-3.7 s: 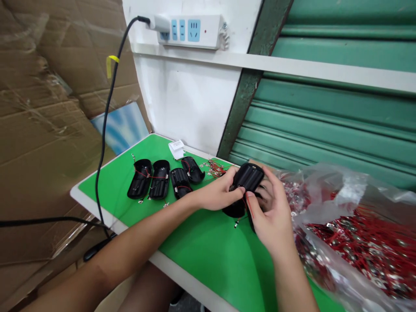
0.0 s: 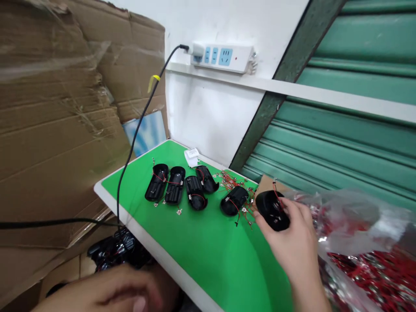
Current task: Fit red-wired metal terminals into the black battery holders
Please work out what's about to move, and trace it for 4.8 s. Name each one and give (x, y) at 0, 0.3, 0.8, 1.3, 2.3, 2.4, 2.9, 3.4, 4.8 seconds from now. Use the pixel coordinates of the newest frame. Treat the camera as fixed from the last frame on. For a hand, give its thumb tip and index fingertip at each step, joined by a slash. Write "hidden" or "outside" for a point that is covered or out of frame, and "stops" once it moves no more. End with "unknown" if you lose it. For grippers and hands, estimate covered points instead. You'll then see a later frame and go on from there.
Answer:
black battery holder: (272, 211) (260, 210) (250, 200) (259, 212) (255, 207) (255, 207) (257, 208) (268, 207) (265, 206)
left hand: (163, 286)/(167, 287) (271, 170)/(264, 188) (255, 176)/(266, 199) (267, 208)/(266, 185) (258, 211)/(266, 187) (257, 212)/(265, 187) (258, 216)/(266, 187) (265, 211)/(280, 183) (261, 207)/(270, 181)
right hand: (257, 209)/(273, 198) (254, 214)/(255, 196) (267, 213)/(279, 188) (275, 202)/(277, 203) (264, 209)/(278, 196) (263, 209)/(276, 196) (263, 212)/(273, 197) (269, 206)/(286, 186) (266, 207)/(286, 187)

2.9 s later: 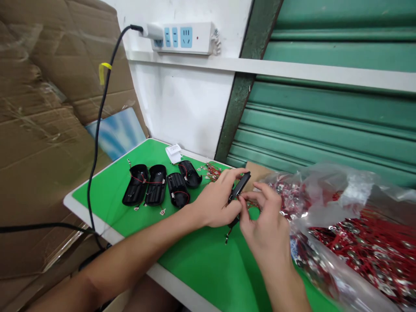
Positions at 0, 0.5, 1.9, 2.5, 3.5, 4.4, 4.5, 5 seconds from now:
black battery holder: (237, 194) (247, 192) (244, 192) (219, 167) (228, 181) (232, 191) stops
red wire with metal terminals: hidden hidden hidden (241, 202) (262, 197) (248, 193) stops
left hand: (239, 202)/(246, 172) (244, 197)/(258, 166) (240, 193)/(249, 165) (223, 166)/(218, 148) (223, 176)/(244, 182) (234, 173)/(245, 189) (234, 173)/(246, 190) (235, 180)/(243, 186)
right hand: (243, 198)/(250, 181) (249, 191)/(264, 168) (246, 192)/(264, 169) (242, 203)/(240, 203) (257, 187)/(262, 179) (243, 191)/(240, 191) stops

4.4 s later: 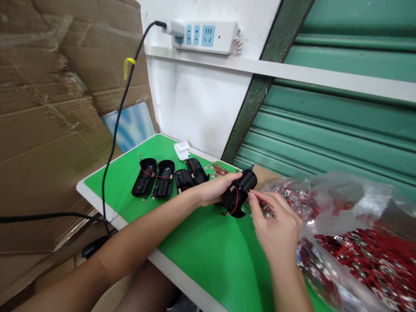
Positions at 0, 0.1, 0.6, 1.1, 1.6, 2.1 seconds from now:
black battery holder: (239, 192) (239, 193) (240, 193) (247, 191) stops
red wire with metal terminals: (256, 196) (256, 196) (255, 197) (262, 200) (260, 209) (257, 210)
left hand: (243, 175)/(253, 192) (243, 175)/(254, 193) (244, 182)/(251, 189) (249, 192)/(249, 184) (250, 196)/(252, 187) (250, 196)/(250, 186)
right hand: (252, 193)/(248, 193) (251, 193)/(249, 193) (250, 193)/(247, 193) (255, 195)/(263, 179) stops

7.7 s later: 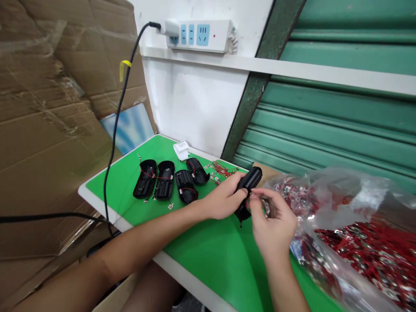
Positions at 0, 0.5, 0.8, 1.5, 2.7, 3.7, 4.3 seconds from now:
right hand: (251, 195)/(249, 192) (252, 194)/(246, 190) (250, 194)/(266, 183) (251, 193)/(269, 188) (251, 193)/(269, 192) (250, 195)/(262, 194) (255, 191)/(274, 173)

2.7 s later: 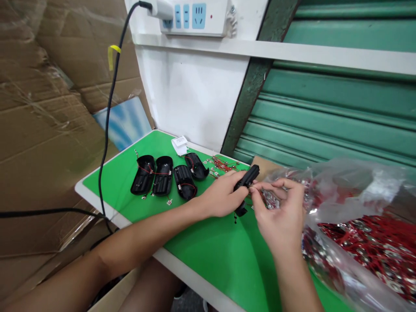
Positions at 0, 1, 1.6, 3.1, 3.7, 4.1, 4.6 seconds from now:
black battery holder: (245, 185) (246, 183) (254, 186) (242, 177) (233, 167) (245, 184) (244, 178)
red wire with metal terminals: hidden hidden hidden hidden (247, 197) (257, 196) (271, 188)
left hand: (247, 187)/(257, 183) (248, 190)/(256, 176) (249, 186)/(255, 182) (240, 173)/(244, 170) (233, 162)/(234, 159) (248, 178)/(246, 187) (242, 173)/(254, 182)
right hand: (252, 187)/(270, 185) (250, 189)/(263, 188) (256, 185)/(276, 166) (262, 184)/(282, 167) (251, 204)/(246, 204) (260, 192)/(257, 193) (266, 182)/(276, 179)

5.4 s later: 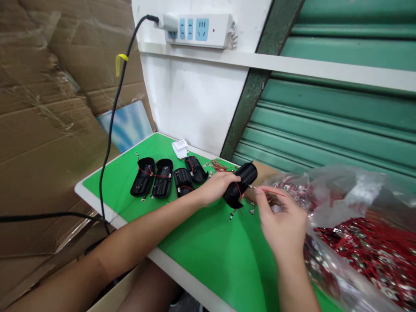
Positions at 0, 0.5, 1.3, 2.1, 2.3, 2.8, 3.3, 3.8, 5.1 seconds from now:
red wire with metal terminals: (266, 192) (257, 193) (257, 195) (258, 195) (261, 194) (259, 196) (258, 199) (255, 204) (243, 204)
left hand: (241, 178)/(240, 187) (242, 180)/(239, 189) (246, 183)/(241, 192) (248, 183)/(243, 193) (247, 182)/(242, 192) (248, 183)/(245, 191) (245, 186)/(244, 189) (250, 190)/(252, 183) (249, 189)/(248, 179)
right hand: (258, 189)/(255, 190) (252, 189)/(250, 190) (252, 189)/(251, 191) (253, 190)/(250, 192) (256, 189)/(253, 190) (254, 190)/(250, 191) (252, 192)/(246, 190) (252, 189)/(263, 169) (258, 189)/(266, 170)

